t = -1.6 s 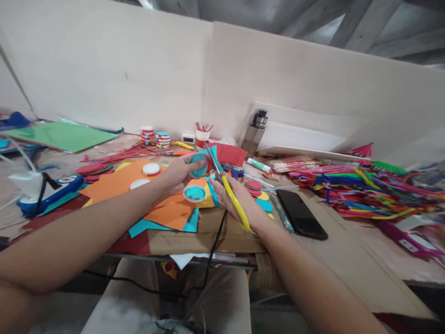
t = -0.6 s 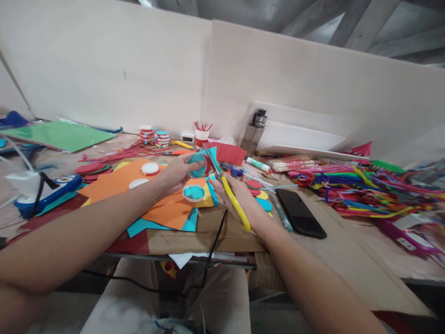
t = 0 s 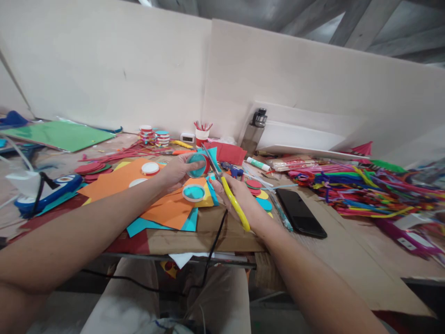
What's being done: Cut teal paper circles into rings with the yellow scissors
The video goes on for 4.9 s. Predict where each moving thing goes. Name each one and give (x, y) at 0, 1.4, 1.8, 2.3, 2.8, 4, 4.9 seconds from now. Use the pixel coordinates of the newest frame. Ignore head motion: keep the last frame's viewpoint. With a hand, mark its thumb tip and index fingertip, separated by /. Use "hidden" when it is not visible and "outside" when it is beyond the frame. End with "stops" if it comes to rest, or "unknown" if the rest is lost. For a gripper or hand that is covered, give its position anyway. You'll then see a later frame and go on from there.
yellow-handled scissors: (227, 188) (227, 190) (227, 190) (227, 190) (227, 189) (221, 192) (218, 199)
teal paper offcuts: (213, 156) (211, 157) (211, 157) (211, 157) (210, 156) (212, 162) (208, 165)
left hand: (208, 163)/(208, 160) (205, 162)/(203, 163) (204, 161)/(203, 160) (203, 161)/(202, 158) (199, 155)/(198, 153) (204, 161)/(202, 161) (200, 162)/(197, 163)
right hand: (210, 184)/(220, 191) (209, 185)/(222, 194) (209, 185)/(221, 193) (209, 185)/(221, 194) (210, 186)/(219, 193) (207, 187)/(216, 190) (207, 191)/(210, 185)

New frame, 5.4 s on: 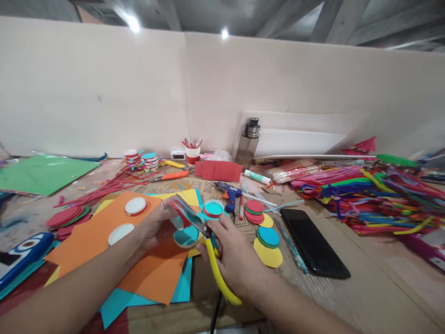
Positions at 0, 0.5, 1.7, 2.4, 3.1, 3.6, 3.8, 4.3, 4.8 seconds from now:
yellow-handled scissors: (209, 249) (212, 246) (223, 244) (216, 247) (214, 248) (214, 247) (214, 248) (214, 244) (214, 242)
teal paper offcuts: (195, 210) (193, 200) (196, 200) stops
right hand: (201, 243)/(199, 229) (196, 248)/(196, 229) (204, 245)/(204, 241) (196, 249)/(199, 228) (194, 253)/(199, 230) (195, 255)/(199, 232) (195, 255)/(199, 231) (196, 256)/(197, 229) (198, 254)/(198, 230)

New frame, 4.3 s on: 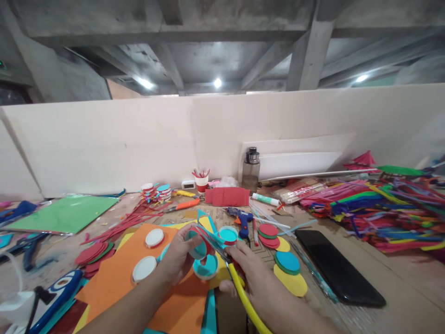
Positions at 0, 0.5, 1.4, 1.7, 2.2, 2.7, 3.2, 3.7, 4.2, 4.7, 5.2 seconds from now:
yellow-handled scissors: (233, 272) (233, 270) (236, 267) (243, 267) (248, 263) (246, 263) stops
stack of teal and red paper circles: (197, 245) (197, 245) (198, 241) (202, 237) (207, 231) (206, 234) (206, 235) (205, 235) stops
teal paper offcuts: (211, 230) (212, 229) (213, 230) (218, 230) (227, 227) (226, 229) (226, 230) (225, 231) (223, 230) (221, 230) (219, 228)
left hand: (204, 235)/(204, 237) (204, 234)/(204, 238) (204, 230)/(203, 235) (208, 229)/(207, 231) (217, 223)/(212, 224) (215, 225)/(211, 227) (216, 226)/(212, 226) (216, 226)/(212, 227) (216, 227)/(213, 229) (215, 229)/(211, 230) (214, 231)/(208, 227)
right hand: (217, 286)/(215, 257) (219, 283)/(215, 258) (221, 279)/(217, 260) (224, 271)/(223, 259) (226, 263)/(233, 263) (226, 261)/(235, 266) (225, 260)/(234, 262) (223, 264)/(236, 266) (223, 265)/(237, 267) (225, 260)/(238, 269) (225, 261)/(236, 267)

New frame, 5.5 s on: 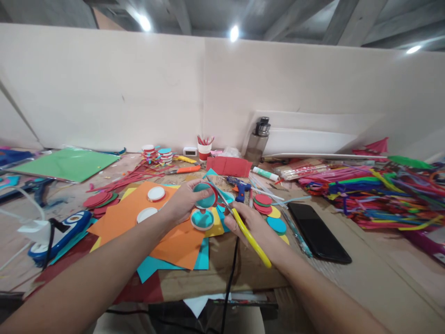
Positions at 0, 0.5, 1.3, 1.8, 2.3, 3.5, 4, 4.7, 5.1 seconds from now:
yellow-handled scissors: (239, 221) (240, 223) (241, 222) (240, 222) (241, 222) (240, 224) (239, 222) (245, 212) (239, 212)
stack of teal and red paper circles: (204, 195) (204, 195) (204, 194) (205, 195) (205, 194) (201, 196) (198, 192) (196, 179) (191, 184)
teal paper offcuts: (221, 190) (220, 189) (220, 190) (221, 190) (220, 189) (219, 193) (218, 200) stops
left hand: (219, 193)/(211, 189) (218, 192)/(211, 191) (213, 189)/(209, 190) (216, 192)/(213, 191) (217, 191)/(214, 190) (213, 194)/(210, 195) (208, 190)/(203, 191) (201, 176)/(198, 175) (196, 175)/(193, 178)
right hand: (223, 219)/(231, 222) (223, 219)/(233, 225) (223, 218)/(235, 224) (224, 218)/(229, 220) (224, 218)/(230, 223) (223, 220)/(234, 226) (223, 217)/(237, 224) (230, 204)/(236, 210) (229, 203)/(232, 198)

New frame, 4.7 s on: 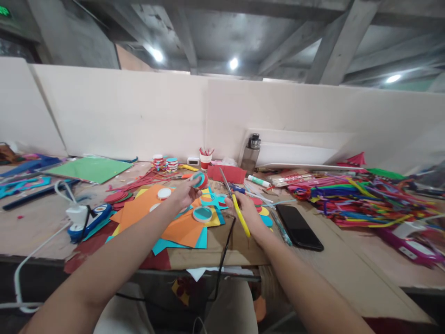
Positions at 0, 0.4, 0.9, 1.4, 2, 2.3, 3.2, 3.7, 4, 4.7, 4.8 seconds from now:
yellow-handled scissors: (235, 202) (232, 205) (232, 209) (230, 214) (233, 216) (234, 217) (234, 217) (234, 217) (232, 214) (224, 201) (223, 201)
stack of teal and red paper circles: (199, 180) (195, 184) (193, 185) (196, 183) (195, 182) (190, 180) (181, 174) (190, 180) (187, 180) (195, 184) (196, 184)
teal paper offcuts: (216, 201) (216, 201) (216, 201) (216, 201) (213, 198) (214, 189) hidden hidden hidden hidden hidden
left hand: (202, 178)/(201, 177) (199, 177)/(196, 180) (196, 181)/(194, 180) (198, 185)/(195, 180) (197, 183)/(196, 178) (193, 178)/(191, 177) (181, 172)/(182, 169) (191, 178)/(194, 177) (190, 178)/(190, 176) (199, 183)/(196, 178) (200, 183)/(197, 178)
right hand: (225, 199)/(230, 205) (225, 201)/(228, 198) (234, 208)/(236, 202) (232, 209)/(235, 200) (215, 204)/(212, 202) (214, 194)/(214, 199) (203, 222)/(204, 216) (233, 198)/(237, 196) (237, 215)/(233, 202) (230, 201)/(224, 186) (226, 202)/(222, 187)

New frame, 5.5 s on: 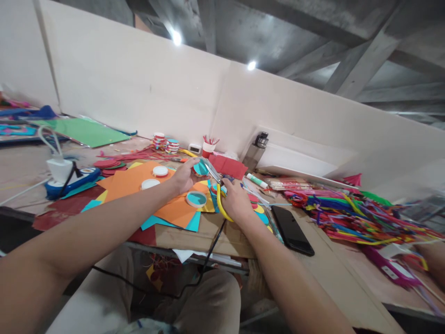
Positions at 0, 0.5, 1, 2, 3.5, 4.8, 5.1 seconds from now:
left hand: (202, 160)/(205, 160) (198, 151)/(205, 161) (192, 149)/(202, 161) (192, 148)/(204, 159) (194, 151)/(205, 165) (191, 146)/(204, 164) (194, 148)/(206, 170)

